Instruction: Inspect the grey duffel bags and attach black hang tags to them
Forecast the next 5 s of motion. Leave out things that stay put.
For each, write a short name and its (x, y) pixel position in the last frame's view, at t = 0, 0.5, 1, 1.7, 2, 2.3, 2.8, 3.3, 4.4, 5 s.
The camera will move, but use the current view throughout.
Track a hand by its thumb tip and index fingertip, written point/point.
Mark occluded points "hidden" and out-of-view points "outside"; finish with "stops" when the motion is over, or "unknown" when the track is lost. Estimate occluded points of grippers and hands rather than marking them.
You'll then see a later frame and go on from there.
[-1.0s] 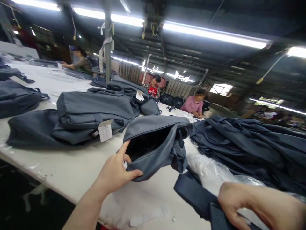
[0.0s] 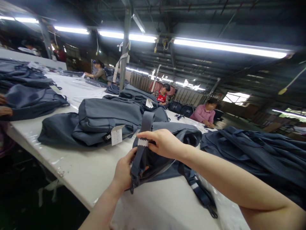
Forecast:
folded grey shoulder strap with clips: (142, 146) (137, 166) (137, 159) (143, 159) hidden hidden hidden hidden hidden hidden
small white cloth wad: hidden hidden hidden (126, 166) (127, 176) (128, 176) (117, 166) (125, 168) (122, 168) (131, 170)
left hand: (146, 165)/(140, 150) (148, 173)/(136, 147) (138, 159)/(136, 151) (136, 158)/(134, 165) (132, 156)/(133, 167) (134, 157)/(135, 170) (124, 158)/(125, 161) (132, 165)/(130, 161) (130, 169)/(127, 164) (132, 166)/(135, 161)
right hand: (151, 144)/(137, 136) (146, 155)/(147, 152) (150, 158)/(148, 156) (149, 163)/(140, 158) (141, 160)/(140, 159) (138, 165)/(143, 162) (139, 162)/(143, 165) (139, 161)/(141, 165) (144, 168)/(147, 169) (146, 168)/(149, 169)

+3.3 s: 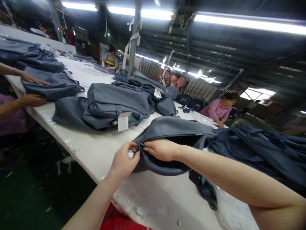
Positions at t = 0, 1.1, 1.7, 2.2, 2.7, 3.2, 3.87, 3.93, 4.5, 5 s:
grey duffel bag: (171, 144) (171, 148) (172, 148) (174, 153) (174, 152) (170, 144) (172, 146) (171, 146) (170, 148) (171, 153)
folded grey shoulder strap with clips: hidden hidden hidden hidden hidden hidden (170, 151) (168, 151) (167, 155) (168, 161)
small white cloth wad: (131, 154) (127, 153) (137, 156) (135, 157) (139, 163) (136, 154) (151, 147) stops
left hand: (137, 152)/(136, 147) (136, 155)/(132, 150) (138, 153)/(140, 148) (141, 155)/(141, 156) (142, 156)/(144, 157) (145, 147)/(145, 142) (156, 144)/(153, 135) (156, 143)/(152, 134) (158, 146)/(153, 136) (158, 151)/(150, 139)
right hand: (145, 148)/(146, 153) (150, 156)/(152, 157) (151, 156)/(154, 157) (149, 156)/(155, 162) (147, 154)/(152, 161) (173, 137)/(169, 130) (173, 147)/(168, 137) (173, 152)/(166, 142) (175, 161)/(168, 157) (175, 176)/(169, 169)

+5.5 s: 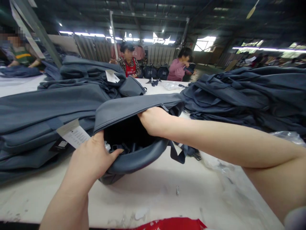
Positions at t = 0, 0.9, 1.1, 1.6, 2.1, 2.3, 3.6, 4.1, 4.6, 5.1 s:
grey duffel bag: (138, 134) (141, 142) (143, 144) (146, 142) (142, 141) (144, 143) (143, 147) (136, 142) (146, 137) (144, 143)
folded grey shoulder strap with clips: (127, 148) (127, 148) (127, 148) (129, 160) (152, 163) (154, 164) (130, 156) (125, 144) hidden hidden
small white cloth wad: (107, 146) (109, 155) (110, 157) (110, 162) hidden hidden (112, 159) (100, 153) (117, 134) (133, 116)
right hand: (145, 126)/(138, 120) (165, 159)/(167, 160) (176, 183)/(170, 168) (138, 163)/(129, 161) (145, 164)/(152, 167) (151, 168)/(160, 168) (142, 155)/(142, 156) (159, 122)/(148, 122) (170, 116)/(164, 97) (167, 116)/(158, 98)

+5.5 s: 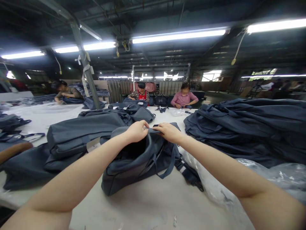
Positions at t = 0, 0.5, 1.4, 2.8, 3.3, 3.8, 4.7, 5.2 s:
grey duffel bag: (140, 157) (136, 156) (132, 156) (135, 151) (136, 153) (137, 154) (153, 133) (121, 167)
small white cloth wad: (144, 128) (116, 138) hidden hidden hidden (93, 175) (114, 228) hidden
left hand: (147, 131)/(148, 130) (124, 135)/(125, 135) (110, 147)/(105, 156) unknown
right hand: (158, 134)/(152, 129) (157, 131)/(151, 127) (160, 134)/(152, 130) (164, 139)/(162, 132) (161, 178)/(159, 178) (166, 154)/(163, 151) (153, 97)/(152, 101) (134, 131)/(132, 130)

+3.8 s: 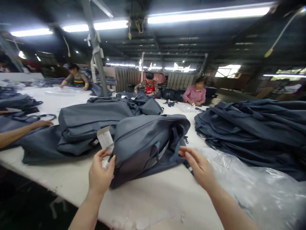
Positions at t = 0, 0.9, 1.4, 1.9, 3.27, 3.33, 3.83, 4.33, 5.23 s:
grey duffel bag: (149, 147) (171, 128) (134, 160) (143, 144) (194, 171) (195, 171) (204, 176) (186, 177) (182, 177)
small white cloth wad: (105, 164) (131, 224) hidden hidden hidden hidden hidden hidden hidden
left hand: (112, 156)/(106, 149) (140, 217)/(144, 225) unknown
right hand: (184, 152)/(179, 148) (177, 86)/(175, 90) (149, 124)/(146, 122) (188, 118)/(185, 122) (207, 197)/(218, 181) (208, 198)/(217, 181) (211, 194)/(216, 182) (206, 200)/(204, 186) (207, 202)/(204, 188)

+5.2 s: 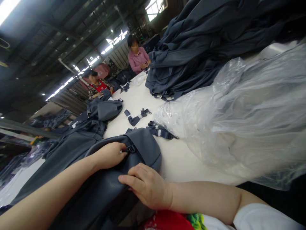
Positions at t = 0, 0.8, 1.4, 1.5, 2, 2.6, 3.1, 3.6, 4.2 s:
grey duffel bag: (108, 182) (109, 178) (110, 176) (109, 177) (109, 178) (110, 177) (111, 176) (110, 175) (107, 180)
left hand: (126, 152)/(125, 155) (125, 153)/(123, 156) (128, 152)/(123, 154) (127, 152)/(123, 155) (126, 150)/(122, 153) (127, 149)/(123, 151) (127, 147)/(123, 153) (126, 149)/(123, 155) (115, 139)/(109, 147)
right hand: (130, 185)/(120, 179) (129, 186)/(119, 180) (127, 191)/(120, 177) (128, 184)/(124, 166) (131, 152)/(130, 145) (131, 151)/(133, 153) (131, 150)/(133, 152) (130, 151)/(133, 152) (134, 151)/(133, 150)

